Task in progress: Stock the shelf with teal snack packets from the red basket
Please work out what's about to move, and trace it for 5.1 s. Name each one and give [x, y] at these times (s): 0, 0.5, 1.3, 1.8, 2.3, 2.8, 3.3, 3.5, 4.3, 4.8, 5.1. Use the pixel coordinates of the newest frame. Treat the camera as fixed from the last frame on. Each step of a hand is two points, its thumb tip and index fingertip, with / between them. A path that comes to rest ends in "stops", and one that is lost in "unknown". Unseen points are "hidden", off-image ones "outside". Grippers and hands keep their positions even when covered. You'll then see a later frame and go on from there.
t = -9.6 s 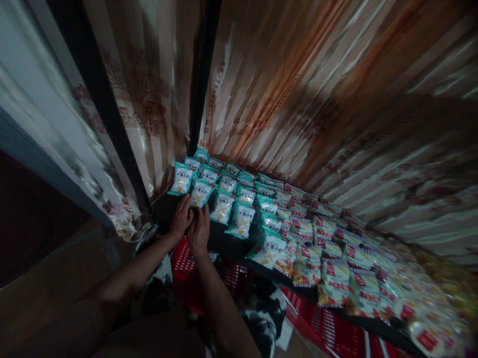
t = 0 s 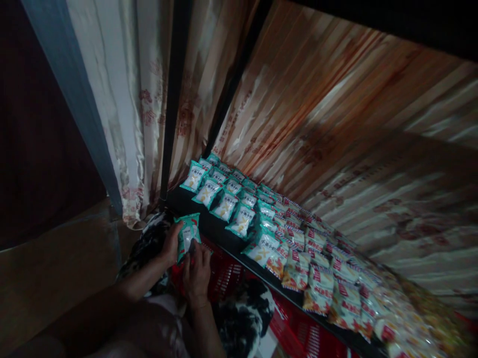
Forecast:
teal snack packet: [188, 235] [186, 221] [193, 207] [193, 196] [190, 187] [189, 185] [188, 185] [188, 185] [186, 187] [186, 185] [184, 188]
left hand: [182, 222]/[186, 224] [184, 212]/[183, 208] [189, 209]/[191, 200] [190, 198]/[194, 190] [188, 194]/[192, 185] [185, 192]/[190, 183] [185, 193]/[188, 184] [184, 194]/[188, 184] [184, 198]/[187, 187] [190, 201]/[195, 188] [204, 200]/[209, 186]
right hand: [190, 256]/[193, 240] [186, 238]/[192, 224] [187, 218]/[194, 209] [190, 203]/[198, 197] [187, 194]/[198, 185] [187, 192]/[198, 184] [188, 192]/[196, 184] [189, 195]/[196, 186] [187, 200]/[187, 191] [200, 198]/[199, 187] [213, 181]/[217, 173]

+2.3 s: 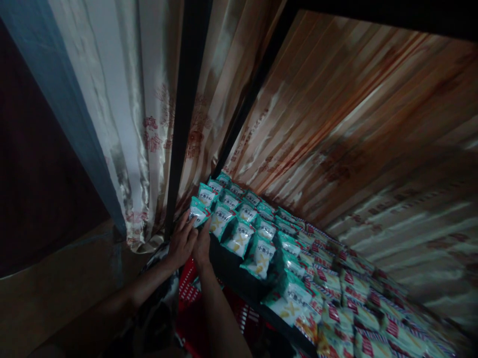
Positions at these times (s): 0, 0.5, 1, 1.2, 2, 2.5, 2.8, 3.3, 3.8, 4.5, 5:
left hand: [195, 230]/[199, 217] [192, 225]/[197, 214] [191, 226]/[195, 214] [191, 227]/[195, 214] [190, 232]/[193, 217] [197, 236]/[203, 221] [213, 234]/[219, 218] [218, 231]/[224, 216] stops
right hand: [194, 228]/[206, 214] [194, 223]/[206, 212] [195, 223]/[204, 212] [196, 227]/[204, 215] [194, 234]/[193, 222] [209, 232]/[207, 218] [224, 210]/[228, 200] [222, 198]/[228, 192] [226, 195]/[230, 191] [231, 188]/[232, 187] [231, 191]/[229, 189]

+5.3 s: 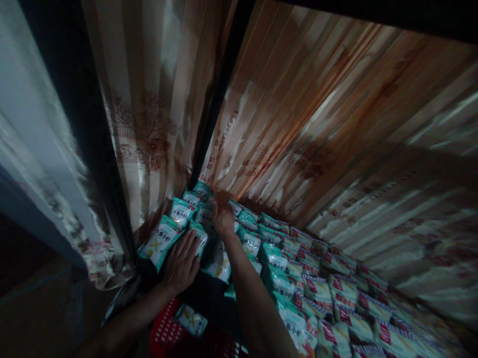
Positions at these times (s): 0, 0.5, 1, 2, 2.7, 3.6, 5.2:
left hand: [197, 257]/[201, 239] [195, 271]/[207, 256] [210, 282]/[218, 264] [208, 273]/[213, 254] [213, 277]/[215, 258] [232, 298]/[237, 277] [229, 291]/[235, 266]
right hand: [215, 203]/[213, 200] [222, 254]/[223, 240] [222, 282]/[223, 264] [216, 273]/[217, 258] [222, 281]/[222, 263] [248, 303]/[249, 281] unknown

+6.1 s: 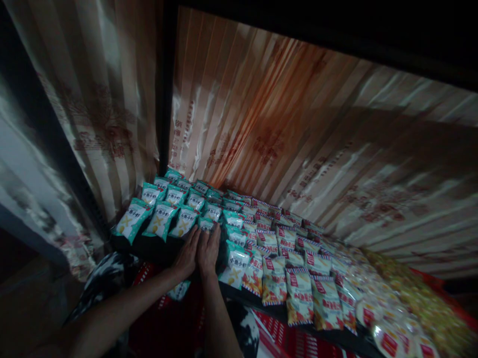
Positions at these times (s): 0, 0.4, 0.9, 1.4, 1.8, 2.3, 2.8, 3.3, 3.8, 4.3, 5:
teal snack packet: [236, 266] [236, 266] [236, 259] [232, 261] [210, 253] [173, 235] [170, 231] [181, 231] [180, 232] stops
left hand: [197, 247]/[200, 230] [200, 250]/[201, 233] [217, 273]/[223, 255] [217, 283]/[222, 263] [193, 271]/[199, 253] [156, 253]/[162, 236] [152, 250]/[159, 233] [163, 249]/[171, 234] [163, 251]/[170, 233] [177, 253]/[176, 233] [179, 254]/[181, 236]
right hand: [207, 232]/[217, 224] [202, 244]/[210, 232] [234, 273]/[244, 258] [233, 283]/[241, 267] [207, 273]/[217, 257] [162, 255]/[173, 238] [159, 250]/[170, 235] [174, 249]/[183, 236] [175, 252]/[183, 237] [199, 249]/[207, 237] [203, 240]/[212, 228]

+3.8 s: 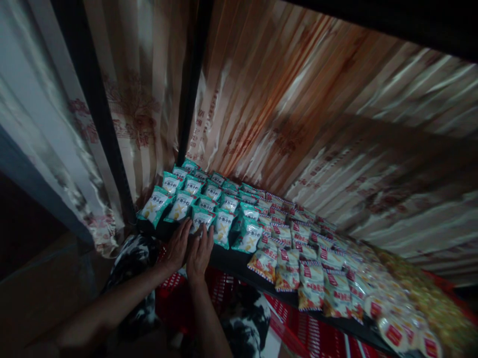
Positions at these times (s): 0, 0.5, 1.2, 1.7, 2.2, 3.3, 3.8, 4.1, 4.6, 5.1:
left hand: [186, 238]/[192, 222] [199, 240]/[198, 222] [201, 242]/[204, 225] [220, 255]/[230, 241] [218, 251]/[229, 240] [215, 249]/[229, 241] [215, 248]/[229, 240] [214, 249]/[228, 241] [215, 248]/[229, 241] [218, 251]/[229, 245]
right hand: [198, 239]/[204, 226] [220, 238]/[227, 228] [224, 230]/[232, 220] [232, 206]/[230, 194] [230, 203]/[225, 195] [234, 190]/[228, 185] [233, 193]/[228, 192] [233, 189]/[231, 186] [235, 189]/[231, 184] [227, 187]/[222, 183]

